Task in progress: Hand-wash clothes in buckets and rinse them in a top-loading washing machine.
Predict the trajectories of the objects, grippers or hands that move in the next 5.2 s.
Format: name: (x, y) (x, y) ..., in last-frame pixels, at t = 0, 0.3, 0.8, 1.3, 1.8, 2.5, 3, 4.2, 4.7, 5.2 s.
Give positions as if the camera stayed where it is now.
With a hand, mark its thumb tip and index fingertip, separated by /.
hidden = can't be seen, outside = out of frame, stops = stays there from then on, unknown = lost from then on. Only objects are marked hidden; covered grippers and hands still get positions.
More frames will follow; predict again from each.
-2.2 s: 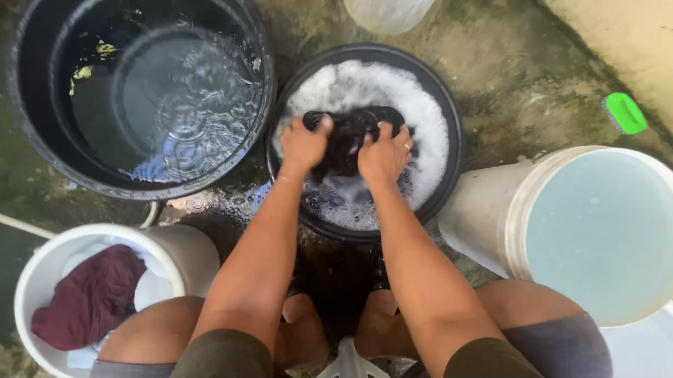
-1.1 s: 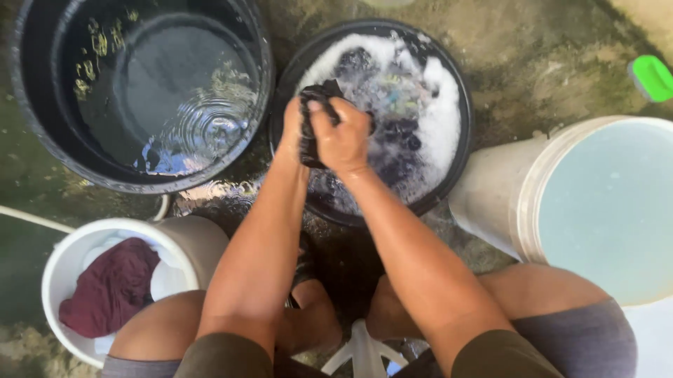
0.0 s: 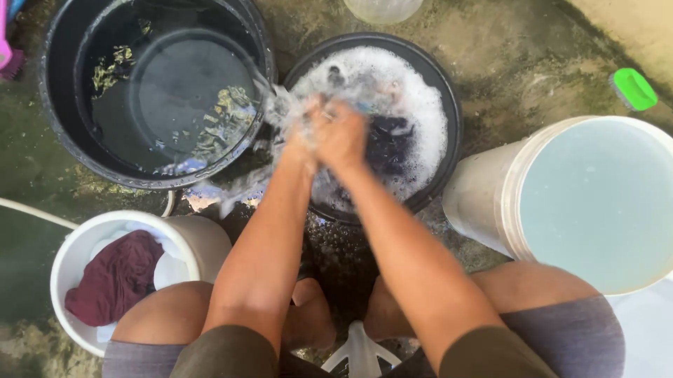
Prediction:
black garment: (321, 121) (326, 115) (351, 173) (355, 64) (373, 105) (350, 169) (371, 118) (363, 145) (348, 98) (354, 121)
left hand: (315, 105)/(332, 104) (325, 87)/(332, 107) (344, 145)/(340, 141) (281, 41)/(290, 25) (306, 99)/(312, 71) (324, 151)/(322, 149) (292, 90)/(298, 64) (374, 135)/(371, 105) (345, 27)/(339, 35) (353, 115)/(359, 125)
right hand: (311, 99)/(316, 105) (320, 112)/(325, 132) (365, 159)/(374, 155) (431, 29)/(451, 21) (476, 67)/(469, 66) (382, 154)/(384, 154) (545, 59)/(541, 48) (380, 92)/(374, 87) (387, 107)/(369, 101) (374, 112)/(375, 116)

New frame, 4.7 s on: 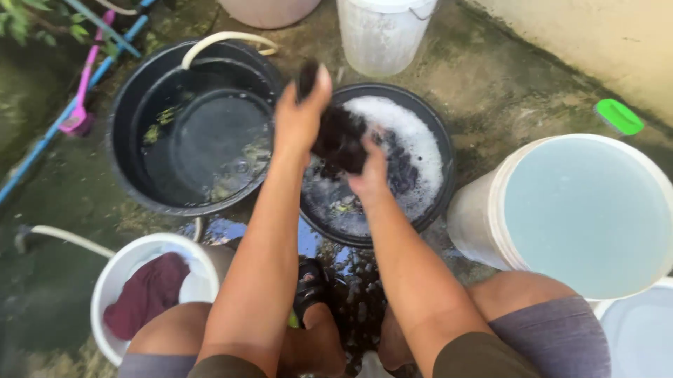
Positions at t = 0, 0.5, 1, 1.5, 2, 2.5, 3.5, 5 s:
black garment: (336, 131) (348, 154) (353, 169) (357, 139) (355, 163) (362, 160) (337, 155) (375, 106)
left hand: (324, 75)/(323, 83) (349, 151)/(355, 160) (342, 185)/(333, 168) (329, 106)/(328, 100) (351, 145)/(363, 149) (348, 174)/(332, 159) (332, 119)/(350, 127) (360, 67)/(341, 82)
right hand: (372, 139)/(358, 136) (361, 143)/(364, 148) (361, 186)/(371, 185) (399, 139)/(377, 138) (352, 135)/(355, 143) (375, 169)/(403, 150) (338, 129)/(339, 126) (385, 128)/(384, 119)

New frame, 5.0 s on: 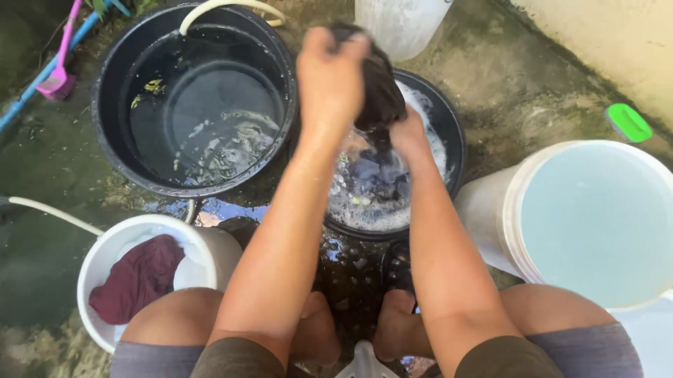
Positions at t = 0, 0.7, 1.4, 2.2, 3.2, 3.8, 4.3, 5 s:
black garment: (376, 89) (384, 128) (367, 122) (271, 118) (139, 261) (159, 264) (162, 273) (162, 273)
maroon garment: (137, 278) (137, 278) (137, 278) (137, 278) (76, 275) (93, 275) (131, 270) (131, 270)
left hand: (366, 42)/(343, 59) (363, 102)/(379, 105) (359, 99)/(355, 100) (225, 90)/(253, 103) (152, 296)/(106, 260) (173, 273)/(123, 249) (281, 161)/(279, 162) (363, 167)/(358, 160)
right hand: (384, 114)/(384, 104) (423, 112)/(385, 102) (379, 93)/(371, 93) (302, 72)/(291, 84) (169, 264)/(164, 248) (137, 236)/(147, 225) (324, 151)/(326, 151) (384, 173)/(381, 176)

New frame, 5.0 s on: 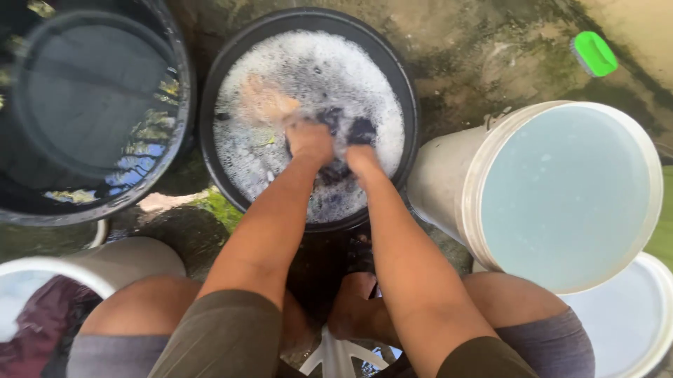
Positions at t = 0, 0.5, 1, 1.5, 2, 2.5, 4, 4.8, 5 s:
dark navy garment: (339, 142) (290, 116) (313, 128) (298, 135) (285, 144) (308, 130) (275, 140) (258, 136) (258, 136)
white plastic water dipper: hidden hidden hidden hidden hidden hidden hidden (42, 65) (13, 141)
left hand: (324, 146)/(318, 136) (268, 82)/(265, 84) (283, 93)/(274, 109) (270, 107)/(279, 111) (263, 112)/(280, 112) (289, 124)/(286, 120) (270, 98)/(253, 76) (113, 101)/(115, 99) (93, 166)/(79, 172)
right hand: (349, 151)/(347, 152) (310, 78)/(301, 83) (360, 89)/(366, 97) (348, 151)/(344, 150) (266, 100)/(303, 101) (319, 124)/(331, 116) outside (159, 131)/(169, 126) (188, 113)/(197, 113)

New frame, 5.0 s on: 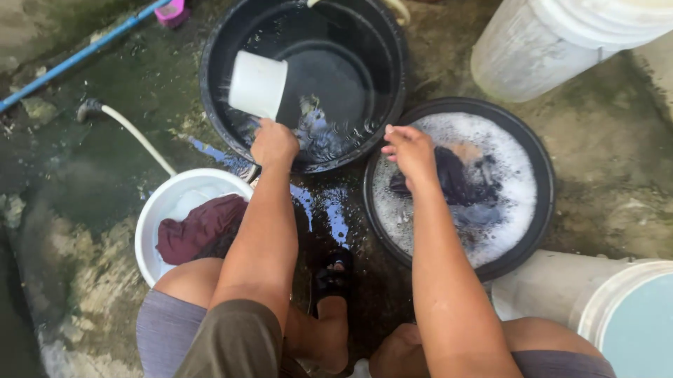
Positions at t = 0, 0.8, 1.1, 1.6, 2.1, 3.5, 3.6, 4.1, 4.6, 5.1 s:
white plastic water dipper: (258, 86) (411, 83) (454, 97) (289, 44) (302, 100) (284, 78) (288, 91) (392, 66) (476, 92) (292, 85)
left hand: (288, 127)/(274, 126) (386, 118)/(367, 126) (417, 136)/(399, 133) (296, 100)/(272, 80) (291, 123)/(284, 132) (293, 123)/(279, 112) (294, 127)/(289, 126) (354, 105)/(356, 111) (423, 128)/(423, 115) (295, 125)/(290, 119)
right hand: (388, 128)/(387, 130) (458, 136)/(444, 134) (470, 139)/(459, 139) (404, 93)/(398, 88) (382, 112)/(379, 114) (435, 130)/(423, 133) (429, 131)/(419, 135) (451, 117)/(436, 115) (508, 145)/(489, 148) (459, 133)/(454, 135)

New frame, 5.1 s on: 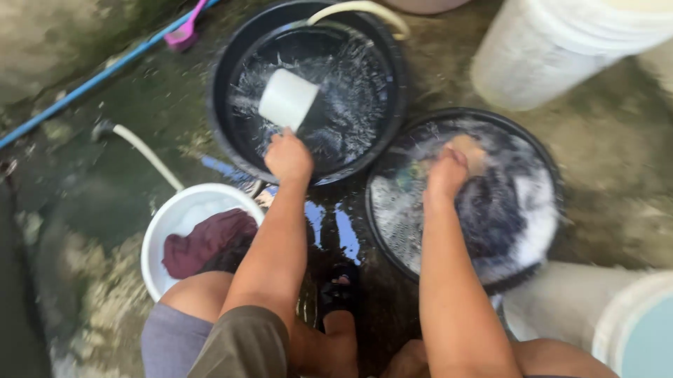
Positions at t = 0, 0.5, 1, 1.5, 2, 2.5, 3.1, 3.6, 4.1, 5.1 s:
dark navy garment: (489, 210) (489, 210) (489, 210) (489, 210) (535, 198) (576, 187) (575, 196) (544, 202) (530, 183) (484, 190)
white plastic water dipper: (288, 100) (322, 93) (437, 100) (547, 99) hidden hidden hidden hidden hidden hidden
left hand: (291, 138)/(286, 132) (307, 135)/(311, 127) (389, 128)/(399, 116) (466, 136)/(485, 125) (574, 5)/outside unknown
right hand: (450, 142)/(445, 144) (417, 136)/(409, 141) (469, 137)/(457, 136) (523, 162)/(509, 153) (518, 157)/(509, 156) (525, 181)/(532, 182) (531, 153)/(522, 149) (535, 177)/(532, 188) (537, 188)/(547, 193) (463, 210)/(478, 199)

